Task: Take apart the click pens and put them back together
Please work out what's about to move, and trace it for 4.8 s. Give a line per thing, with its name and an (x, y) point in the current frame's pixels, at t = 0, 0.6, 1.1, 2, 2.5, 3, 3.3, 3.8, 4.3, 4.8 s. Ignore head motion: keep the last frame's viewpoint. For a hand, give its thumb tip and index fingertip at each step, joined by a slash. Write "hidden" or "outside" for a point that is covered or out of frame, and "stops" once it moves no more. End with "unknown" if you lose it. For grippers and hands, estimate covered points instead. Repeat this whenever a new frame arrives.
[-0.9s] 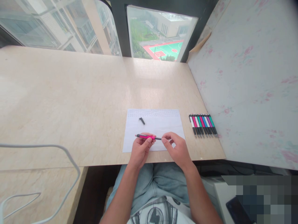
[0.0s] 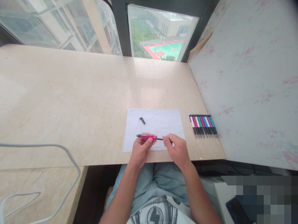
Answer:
black pen grip sleeve: (143, 121) (143, 121) (143, 121) (143, 121) (154, 119) (171, 131) (175, 137) (167, 139) (166, 139) (163, 139)
left hand: (153, 138)/(152, 136) (153, 139)/(153, 137) (153, 139)/(153, 137) (144, 137)/(144, 135) (147, 136)/(147, 134) (150, 136)/(149, 134) (150, 136)/(150, 134) (155, 140)/(154, 137) stops
right hand: (165, 138)/(166, 146) (165, 137)/(167, 149) (165, 138)/(165, 146) (148, 123)/(149, 121) (157, 123)/(156, 123) (173, 135)/(172, 134) (178, 140)/(176, 138) (167, 141)/(165, 139) (165, 140)/(163, 140) (166, 141)/(164, 136)

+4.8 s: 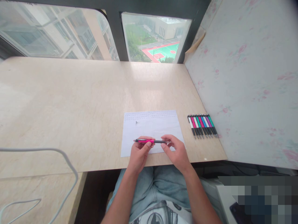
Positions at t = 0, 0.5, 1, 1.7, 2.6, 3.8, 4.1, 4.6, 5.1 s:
black pen grip sleeve: (159, 142) (157, 141) (152, 141) (157, 140) (161, 143) stops
silver pen tip cone: (137, 123) (137, 123) (137, 123) (168, 141) (167, 144) (167, 141) (166, 141) hidden hidden
left hand: (150, 142)/(150, 140) (148, 141)/(147, 139) (144, 141)/(144, 139) (149, 141)/(149, 139) (151, 143)/(151, 141) stops
right hand: (163, 144)/(161, 139) (162, 144)/(161, 139) (139, 125)/(136, 123) (170, 142)/(170, 140) (167, 141)/(166, 149) (167, 139)/(164, 139) (166, 137)/(164, 137) (166, 140)/(165, 144) (166, 139)/(167, 149)

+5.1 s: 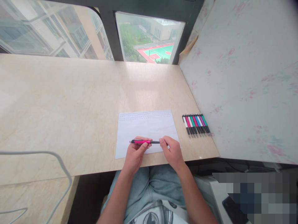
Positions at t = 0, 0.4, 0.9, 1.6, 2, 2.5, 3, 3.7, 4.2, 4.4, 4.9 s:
pink click pen: (146, 142) (145, 142) (143, 142) (154, 145) (158, 139) (162, 139) (171, 136) (173, 137) (172, 137) (172, 137) (184, 127)
black pen grip sleeve: (156, 142) (155, 144) (153, 148) (154, 157) (154, 150) (158, 148) (166, 145) (167, 145) (167, 145) (167, 144) hidden
silver pen tip cone: hidden hidden hidden (153, 163) (152, 156) (156, 154) (163, 150) (165, 150) (164, 150) (164, 150) hidden
left hand: (147, 143)/(147, 141) (146, 143)/(146, 141) (148, 145)/(149, 143) (156, 151)/(156, 150) (155, 148)/(156, 144) (156, 147)/(156, 144) (146, 143)/(147, 142) (142, 146)/(146, 144) stops
right hand: (161, 140)/(162, 149) (160, 141)/(162, 153) (156, 145)/(156, 156) (157, 142)/(158, 129) (159, 141)/(162, 125) (161, 141)/(168, 124) (171, 137)/(178, 125) (173, 137)/(179, 126) (173, 138)/(180, 125) (173, 137)/(180, 125) (180, 129)/(181, 127)

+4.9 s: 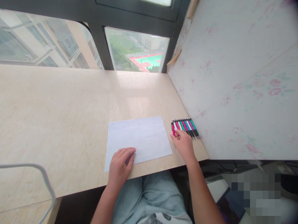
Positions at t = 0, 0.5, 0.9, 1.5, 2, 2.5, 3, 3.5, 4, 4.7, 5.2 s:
right hand: (171, 135)/(173, 133) (173, 135)/(173, 137) (175, 132)/(176, 134) (175, 132)/(177, 133) (153, 148)/(151, 146) (147, 152)/(146, 147) stops

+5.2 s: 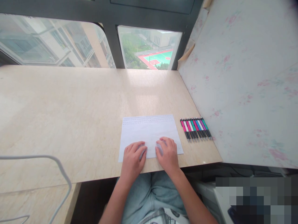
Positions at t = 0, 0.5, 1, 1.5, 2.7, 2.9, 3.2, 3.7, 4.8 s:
bunch of colorful click pens: (197, 129) (197, 129) (197, 129) (195, 125) (200, 126) (200, 125) (197, 123) (190, 127) (129, 148)
left hand: (145, 151)/(147, 150) (142, 151)/(146, 149) (143, 151)/(146, 148) (143, 151)/(146, 148) (142, 151)/(146, 148) (142, 152)/(146, 148) (142, 152)/(146, 148) (140, 153)/(145, 149) (135, 146)/(133, 141)
right hand: (158, 147)/(156, 143) (188, 136)/(188, 132) (164, 143)/(163, 138) (187, 130)/(193, 125) (198, 130)/(205, 128) (196, 129)/(205, 127) (199, 129)/(201, 129) (185, 133)/(185, 132) (141, 147)/(142, 143)

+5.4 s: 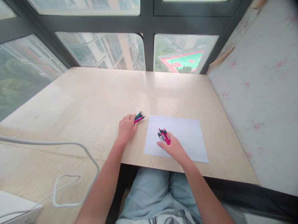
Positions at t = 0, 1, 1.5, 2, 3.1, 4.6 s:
bunch of colorful click pens: (152, 128) (136, 120) (137, 123) (136, 123) stops
left hand: (137, 122)/(137, 115) (132, 126)/(132, 119) (133, 126)/(135, 119) (130, 131)/(134, 125) (131, 131)/(131, 125) (134, 128)/(136, 122)
right hand: (158, 143)/(161, 136) (142, 123)/(141, 115) (142, 123)/(142, 118) (143, 121)/(144, 115) (148, 130)/(145, 125) (188, 147)/(184, 142)

